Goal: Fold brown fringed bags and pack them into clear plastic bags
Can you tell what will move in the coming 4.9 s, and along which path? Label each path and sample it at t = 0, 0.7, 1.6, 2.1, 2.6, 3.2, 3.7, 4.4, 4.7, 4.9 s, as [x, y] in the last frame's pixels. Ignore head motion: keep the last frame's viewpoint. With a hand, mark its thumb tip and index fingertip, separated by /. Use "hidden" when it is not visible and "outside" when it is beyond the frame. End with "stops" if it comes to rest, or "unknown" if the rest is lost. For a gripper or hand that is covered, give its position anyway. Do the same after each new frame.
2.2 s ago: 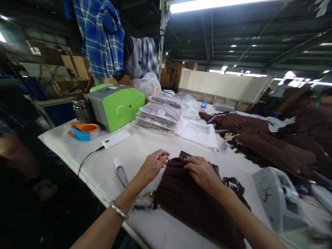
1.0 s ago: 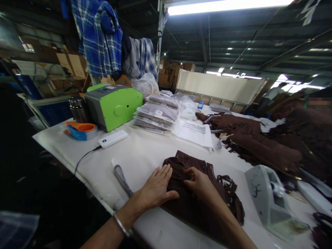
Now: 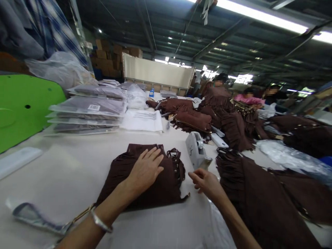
left hand: [162, 166]/[164, 157] [179, 162]/[184, 162] [149, 149]/[152, 153] [183, 180]/[178, 165] [158, 163]/[160, 162] [153, 166]/[156, 162] [152, 164]/[153, 162] [154, 185]/[153, 187] [151, 185]/[150, 188] [150, 186]/[149, 189]
right hand: [190, 172]/[191, 179] [193, 172]/[196, 176] [144, 198]/[142, 190] [170, 210]/[165, 210] [182, 183]/[179, 174] [143, 204]/[143, 178] [160, 206]/[158, 196] [150, 202]/[144, 195] [168, 194]/[163, 187] [151, 210]/[154, 185]

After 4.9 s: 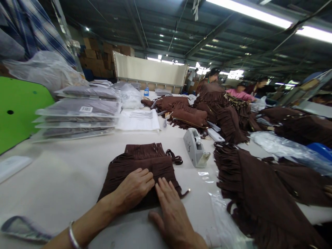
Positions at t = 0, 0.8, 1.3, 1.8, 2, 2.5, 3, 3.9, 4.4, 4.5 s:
brown fringed bag: [139, 180] [138, 178] [138, 180] [140, 181] [138, 181] [140, 181] [139, 181] [137, 180] [136, 174] [136, 173]
left hand: [151, 185]/[150, 187] [155, 194]/[152, 197] [170, 177]/[165, 159] [165, 179]/[159, 158] [143, 170]/[145, 158] [157, 153]/[153, 154] [149, 154]/[149, 155] [122, 143]/[123, 143] [124, 140]/[125, 140] [124, 141]/[125, 141]
right hand: [154, 208]/[155, 183] [161, 201]/[160, 178] [181, 162]/[177, 153] [171, 153]/[162, 150] [154, 172]/[139, 160] [165, 172]/[164, 160] [160, 170]/[166, 156] [160, 147]/[160, 151] [153, 151]/[150, 151] [154, 148]/[152, 148]

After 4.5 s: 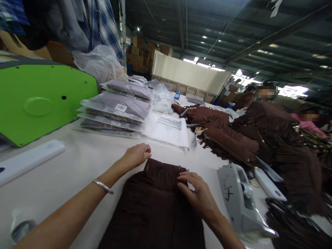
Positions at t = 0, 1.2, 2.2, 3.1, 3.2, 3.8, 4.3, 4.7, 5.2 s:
brown fringed bag: [156, 213] [153, 238] [155, 237] [148, 246] [145, 244] [152, 232] [155, 228] [154, 230] [151, 244]
left hand: [148, 154]/[149, 153] [115, 236]/[124, 227] [137, 235]/[134, 244] [131, 192]/[132, 196] [127, 187]/[130, 190] [135, 183]/[143, 183] [147, 182]/[151, 179] [150, 178]/[152, 181] outside

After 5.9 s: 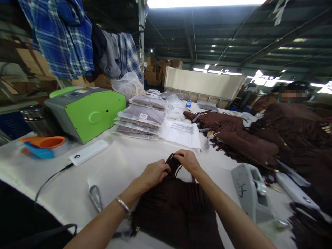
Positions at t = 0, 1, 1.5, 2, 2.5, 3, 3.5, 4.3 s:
brown fringed bag: [175, 211] [172, 202] [173, 203] [173, 202] [172, 202] [174, 203] [176, 207] [177, 207]
left hand: [166, 174]/[170, 173] [159, 155]/[159, 156] [163, 168]/[160, 171] [158, 172]/[157, 176] [155, 174]/[159, 170] [156, 187]/[160, 185] [153, 189]/[155, 191] [156, 204]/[158, 202]
right hand: [176, 155]/[173, 156] [165, 163]/[161, 161] [164, 163]/[159, 164] [163, 163]/[159, 166] [174, 156]/[171, 153] [164, 197]/[166, 198] [163, 216]/[164, 220] [165, 211]/[165, 215]

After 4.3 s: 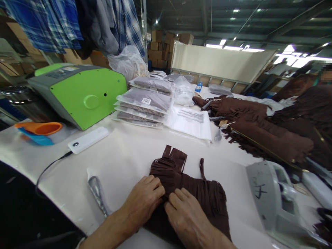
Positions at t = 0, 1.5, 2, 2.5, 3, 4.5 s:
left hand: [158, 199]/[161, 198] [150, 216]/[150, 223] [170, 216]/[170, 185] [170, 184]/[170, 189] [173, 197]/[174, 187] [192, 208]/[190, 210]
right hand: [169, 209]/[168, 214] [173, 207]/[174, 212] [181, 166]/[178, 170] [178, 163]/[176, 167] [181, 167]/[179, 174] [215, 234]/[209, 231]

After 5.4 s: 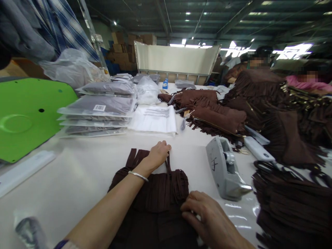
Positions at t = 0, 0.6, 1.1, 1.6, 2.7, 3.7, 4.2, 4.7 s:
brown fringed bag: [148, 205] [146, 210] [146, 208] [143, 210] [144, 201] [134, 220] [140, 217] [138, 218]
left hand: [166, 153]/[170, 150] [165, 177]/[168, 180] [165, 198]/[171, 196] outside/[177, 198] [135, 156]/[141, 150] [107, 183]/[109, 186] [118, 178]/[116, 186] [120, 177]/[120, 167]
right hand: [186, 212]/[182, 216] [197, 202]/[193, 203] [186, 202]/[179, 197] [183, 210]/[180, 214] [144, 157]/[143, 154] [124, 193]/[121, 184] [102, 243]/[108, 205] [118, 229]/[118, 191]

